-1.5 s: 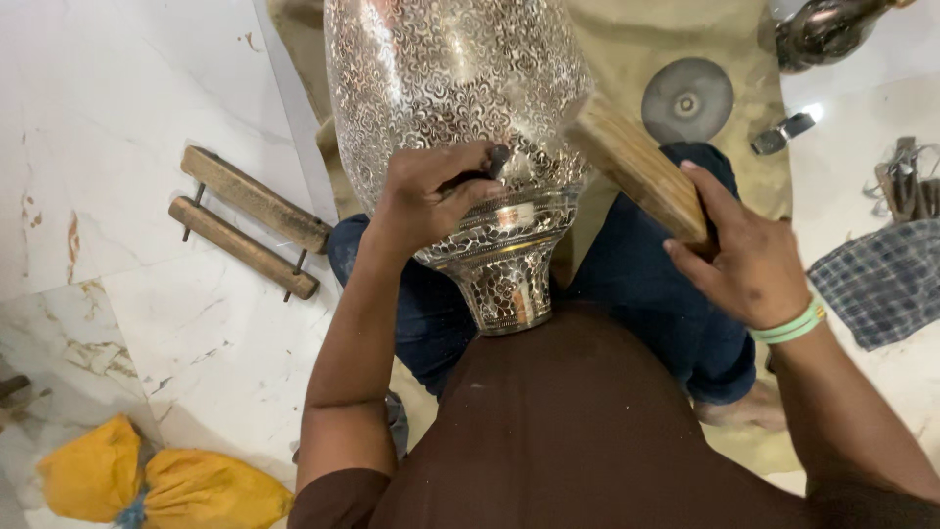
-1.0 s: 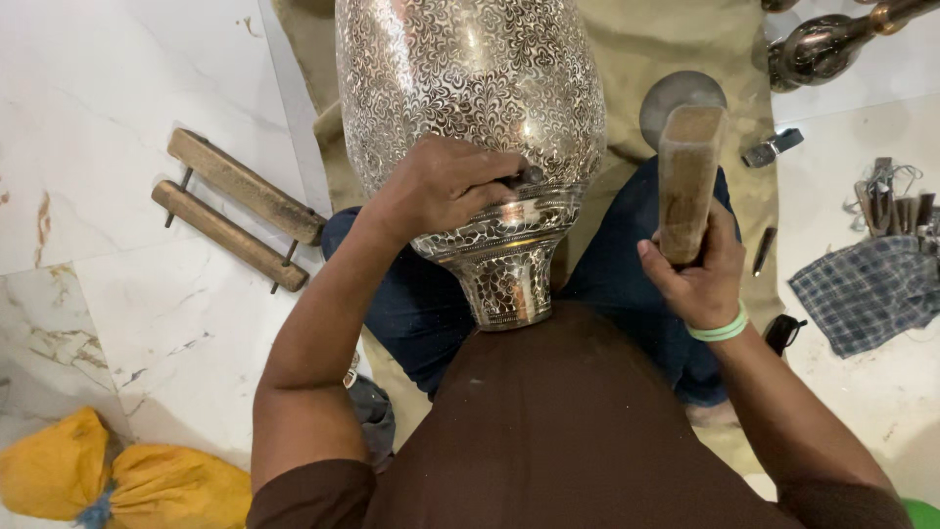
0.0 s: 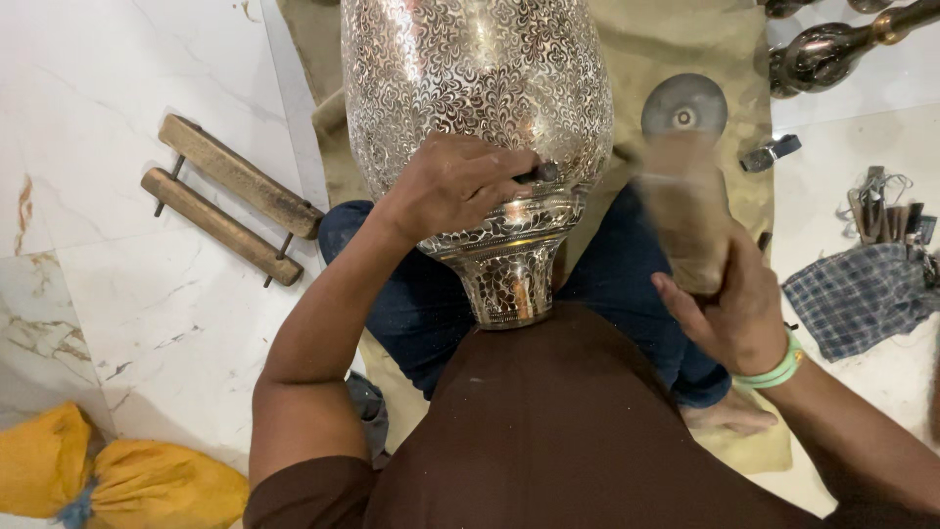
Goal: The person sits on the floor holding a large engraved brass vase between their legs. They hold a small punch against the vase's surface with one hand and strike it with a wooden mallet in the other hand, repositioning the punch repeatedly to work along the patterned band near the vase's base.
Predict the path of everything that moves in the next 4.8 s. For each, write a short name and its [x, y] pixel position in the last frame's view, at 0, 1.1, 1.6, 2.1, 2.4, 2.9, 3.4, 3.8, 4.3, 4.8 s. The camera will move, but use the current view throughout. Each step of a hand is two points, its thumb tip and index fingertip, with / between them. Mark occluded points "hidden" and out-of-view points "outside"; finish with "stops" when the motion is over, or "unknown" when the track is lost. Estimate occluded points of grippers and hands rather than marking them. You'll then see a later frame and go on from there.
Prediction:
large engraved brass vase: [482, 125] [482, 125] [482, 125] [482, 125] [482, 125] [482, 125] [482, 125] [482, 125] [461, 73] [447, 75]
wooden mallet stick: [684, 217] [670, 219] [623, 221] [768, 206] [629, 215] [723, 263] [659, 206] [597, 275] [577, 272] [577, 272]
small dark metal punch: [536, 173] [544, 175] [537, 176] [535, 176] [537, 179] [547, 193] [439, 145] [321, 144] hidden hidden
left hand: [527, 186]/[533, 165] [526, 186]/[535, 168] [523, 188]/[536, 167] [519, 190]/[528, 162] [524, 193]/[536, 168] [523, 201]/[556, 181] [465, 154]/[461, 134] [325, 111]/[320, 97] [384, 26]/[410, 14] [384, 0]/outside
right hand: [653, 275]/[701, 212] [649, 280]/[707, 203] [638, 287]/[690, 220] [653, 277]/[705, 219] [640, 275]/[685, 217] [624, 272]/[694, 224] [615, 243]/[661, 189] [569, 236]/[571, 208] [637, 16]/outside outside

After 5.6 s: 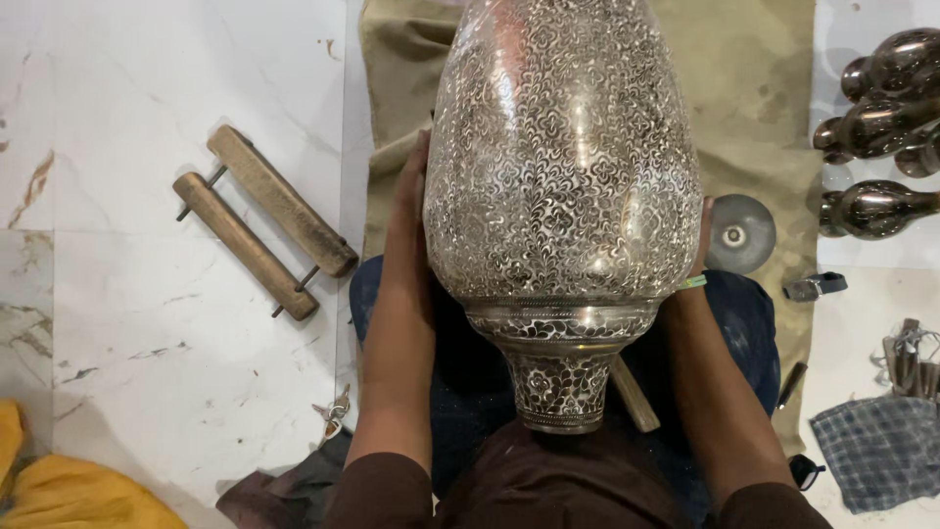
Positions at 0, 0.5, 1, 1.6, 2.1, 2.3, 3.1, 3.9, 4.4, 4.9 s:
large engraved brass vase: [561, 184] [565, 170] [560, 170] [563, 178] [554, 166] [558, 169] [574, 207] [569, 200] [577, 202] [577, 212]
wooden mallet stick: [630, 391] [630, 391] [630, 391] [630, 391] [630, 391] [630, 391] [630, 391] [630, 391] [630, 391] [606, 365]
small dark metal punch: hidden hidden [436, 90] [433, 86] [431, 81] [438, 79] hidden hidden hidden [413, 271]
left hand: [425, 83]/[479, 72] [488, 87]/[544, 84] [432, 56]/[478, 60] [489, 82]/[544, 81] [424, 25]/[474, 30] [437, 26]/[482, 30] [433, 127]/[499, 113] [438, 98]/[498, 87] [469, 131]/[506, 103] [432, 260]/[431, 240]
right hand: [729, 136]/[655, 107] [738, 87]/[659, 57] [680, 123]/[604, 116] [747, 84]/[666, 61] [648, 124]/[603, 122] [651, 115]/[603, 112] [771, 153]/[684, 114] [748, 144]/[681, 106] [775, 142]/[689, 109] [585, 369]/[593, 318]

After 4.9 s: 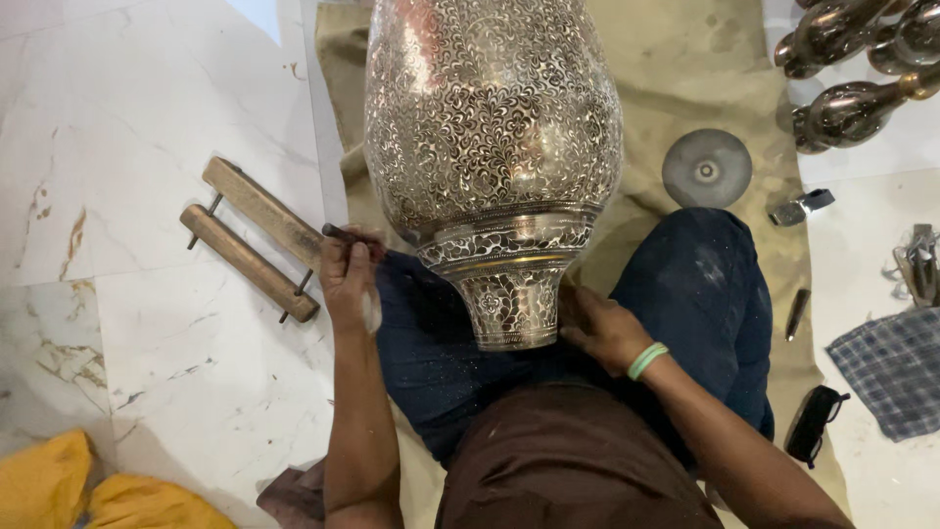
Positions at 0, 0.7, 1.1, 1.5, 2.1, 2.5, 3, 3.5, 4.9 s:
wooden mallet stick: [574, 312] [728, 292] [721, 255] [703, 230] [678, 198] [696, 195] [690, 212] [684, 225] [685, 222]
small dark metal punch: [344, 237] [559, 199] [570, 206] [580, 202] [590, 194] [592, 194] [595, 196] [597, 199] [575, 205]
left hand: [360, 224]/[357, 205] [565, 227]/[562, 195] [571, 233]/[570, 192] [579, 228]/[577, 190] [587, 226]/[586, 181] [587, 220]/[588, 180] [585, 222]/[592, 180] [585, 224]/[596, 182] [570, 237]/[572, 192]
right hand: [548, 317]/[553, 267] [673, 343]/[708, 300] [657, 297]/[696, 268] [664, 292]/[695, 248] [717, 266]/[720, 193] [723, 275]/[729, 202] [721, 280]/[725, 208] [719, 292]/[717, 218] [724, 295]/[734, 220]

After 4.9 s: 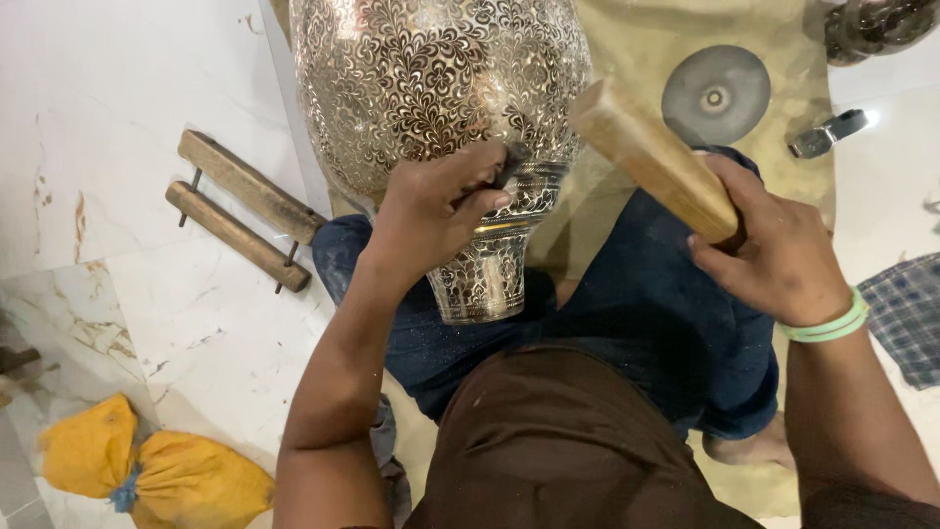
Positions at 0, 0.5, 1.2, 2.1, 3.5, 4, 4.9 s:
wooden mallet stick: [658, 165] [650, 146] [618, 173] [635, 176] [648, 182] [768, 227] [755, 284]
small dark metal punch: [508, 162] [496, 175] [497, 176] [510, 172] [507, 182] [526, 193] [516, 201]
left hand: [507, 199]/[502, 147] [501, 201]/[486, 167] [500, 197]/[488, 164] [503, 197]/[499, 157] [499, 208]/[499, 173] [506, 219]/[524, 181] [493, 223]/[516, 183]
right hand: [700, 247]/[710, 160] [673, 220]/[702, 160] [689, 233]/[676, 148] [682, 249]/[679, 166] [681, 248]/[706, 191] [652, 271]/[697, 226] [641, 296]/[715, 240]

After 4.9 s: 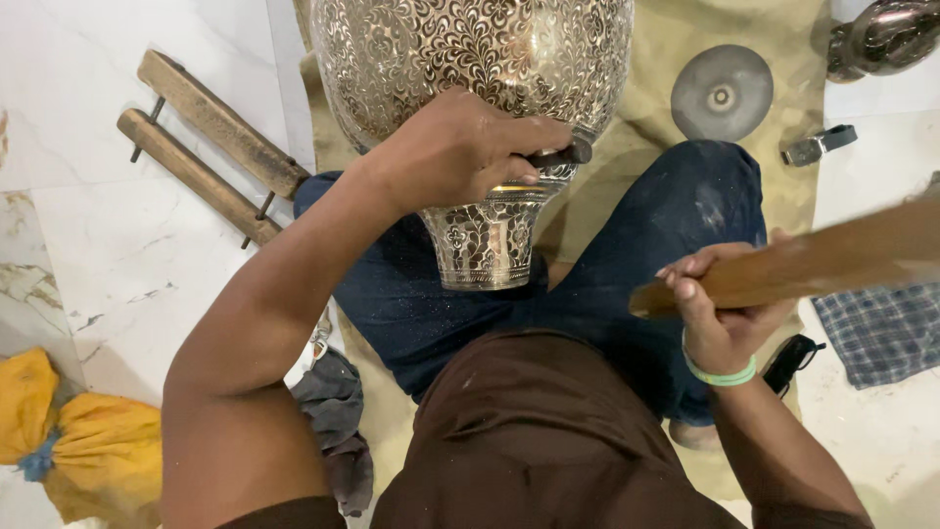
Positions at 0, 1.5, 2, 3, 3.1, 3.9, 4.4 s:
wooden mallet stick: [801, 264] [736, 217] [742, 217] [769, 244] [644, 224] [710, 225] [699, 234]
left hand: [531, 178]/[567, 135] [539, 169]/[581, 131] [545, 165]/[591, 130] [538, 185]/[573, 144] [537, 184]/[577, 146] [532, 169]/[578, 133] [540, 178]/[579, 135]
right hand: [675, 271]/[760, 219] [645, 286]/[701, 238] [646, 291]/[700, 237] [644, 289]/[690, 256] [634, 291]/[679, 254] [633, 282]/[675, 255] [637, 277]/[697, 231]

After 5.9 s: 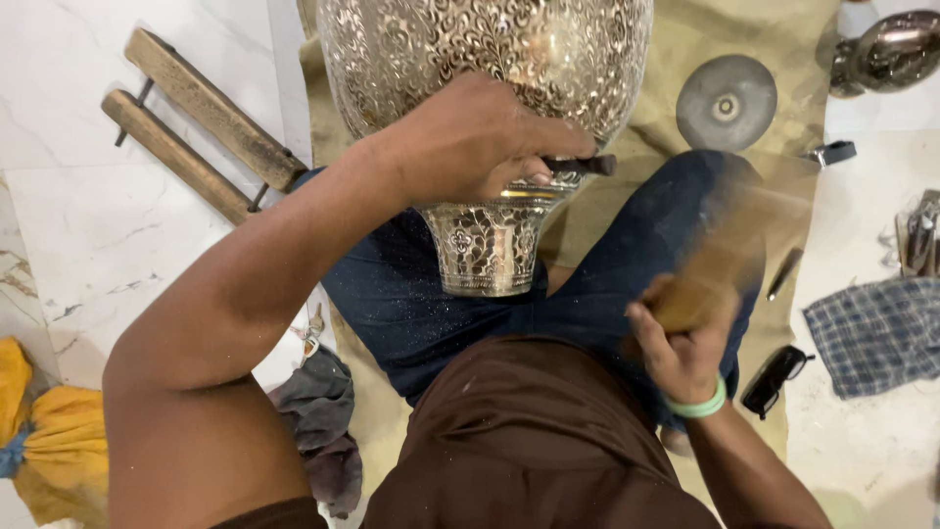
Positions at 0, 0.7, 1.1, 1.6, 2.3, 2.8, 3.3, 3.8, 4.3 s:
wooden mallet stick: [720, 257] [654, 239] [763, 258] [735, 309] [722, 235] [700, 232] [690, 242] [708, 257] [655, 230]
small dark metal punch: [582, 165] [582, 170] [576, 164] [572, 188] [566, 160] stops
left hand: [552, 181]/[595, 144] [551, 178]/[592, 150] [549, 183]/[594, 138] [548, 184]/[582, 176] [535, 172]/[577, 139] [541, 169]/[583, 132] [536, 168]/[580, 135] [543, 175]/[585, 140] [543, 173]/[582, 145]
right hand: [630, 302]/[671, 264] [610, 310]/[666, 259] [643, 302]/[706, 260] [600, 304]/[649, 283] [634, 289]/[692, 248] [625, 284]/[674, 242] [624, 290]/[672, 252] [622, 295]/[663, 258] [607, 296]/[658, 251]

